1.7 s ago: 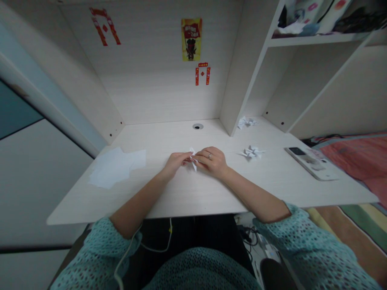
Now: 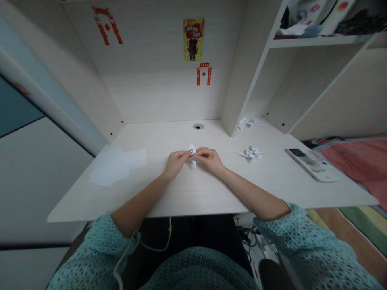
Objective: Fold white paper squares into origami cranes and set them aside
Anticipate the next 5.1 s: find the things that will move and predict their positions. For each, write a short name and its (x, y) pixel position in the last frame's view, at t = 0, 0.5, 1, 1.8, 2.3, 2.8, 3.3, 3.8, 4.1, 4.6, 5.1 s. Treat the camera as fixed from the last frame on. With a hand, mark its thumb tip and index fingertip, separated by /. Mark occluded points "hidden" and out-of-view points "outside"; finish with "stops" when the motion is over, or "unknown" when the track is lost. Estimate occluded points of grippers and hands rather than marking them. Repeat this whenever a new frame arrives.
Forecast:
left hand: (193, 152)/(195, 157) (191, 152)/(193, 152) (191, 151)/(193, 151) (189, 149)/(191, 151) (190, 151)/(191, 154) (189, 151)/(190, 150) (186, 147)/(188, 148) (186, 146)/(189, 148) (189, 149)/(191, 149) (191, 152)/(190, 149) (191, 153)/(191, 151)

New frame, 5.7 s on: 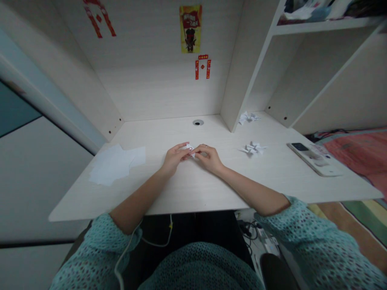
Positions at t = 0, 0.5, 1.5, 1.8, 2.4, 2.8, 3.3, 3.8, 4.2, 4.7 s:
right hand: (194, 154)/(190, 155) (192, 154)/(192, 151) (192, 152)/(193, 149) (193, 151)/(192, 147) (193, 151)/(191, 149) (192, 152)/(191, 149) (192, 152)/(191, 147) (193, 153)/(191, 145) (194, 153)/(191, 146) (195, 150)/(193, 148)

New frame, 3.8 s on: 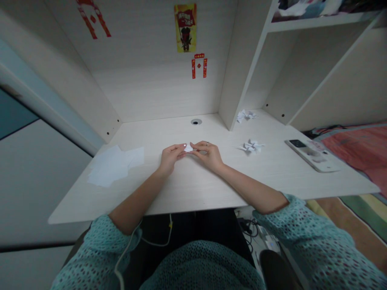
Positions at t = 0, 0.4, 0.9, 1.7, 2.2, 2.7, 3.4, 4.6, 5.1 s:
left hand: (187, 146)/(187, 147) (187, 146)/(187, 147) (185, 144)/(187, 145) (190, 149)/(185, 137) (192, 152)/(191, 148) (190, 152)/(191, 149) (189, 149)/(189, 147) (187, 150)/(190, 148) (189, 149)/(185, 140)
right hand: (191, 153)/(189, 145) (192, 152)/(189, 145) (193, 150)/(191, 148) (194, 149)/(196, 150) (193, 151)/(194, 150) stops

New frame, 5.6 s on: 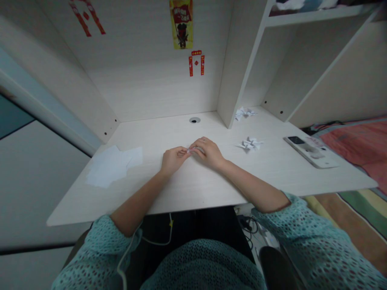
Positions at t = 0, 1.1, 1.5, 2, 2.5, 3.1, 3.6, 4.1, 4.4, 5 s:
right hand: (192, 150)/(190, 150) (191, 149)/(191, 150) (192, 148)/(190, 149) (192, 146)/(192, 148) (194, 144)/(193, 143) (194, 144)/(195, 147) stops

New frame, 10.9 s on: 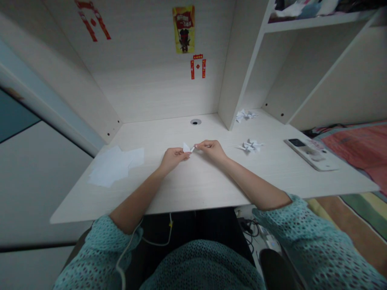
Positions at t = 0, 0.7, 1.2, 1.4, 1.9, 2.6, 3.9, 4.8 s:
left hand: (192, 154)/(189, 157) (193, 155)/(190, 158) (192, 153)/(190, 155) (192, 155)/(190, 154) (188, 148)/(188, 147) stops
right hand: (196, 146)/(196, 147) (197, 146)/(196, 149) (196, 145)/(193, 144) (192, 151)/(191, 151) (191, 153)/(191, 152) (189, 156)/(190, 157) (190, 154)/(192, 154) (192, 148)/(193, 151)

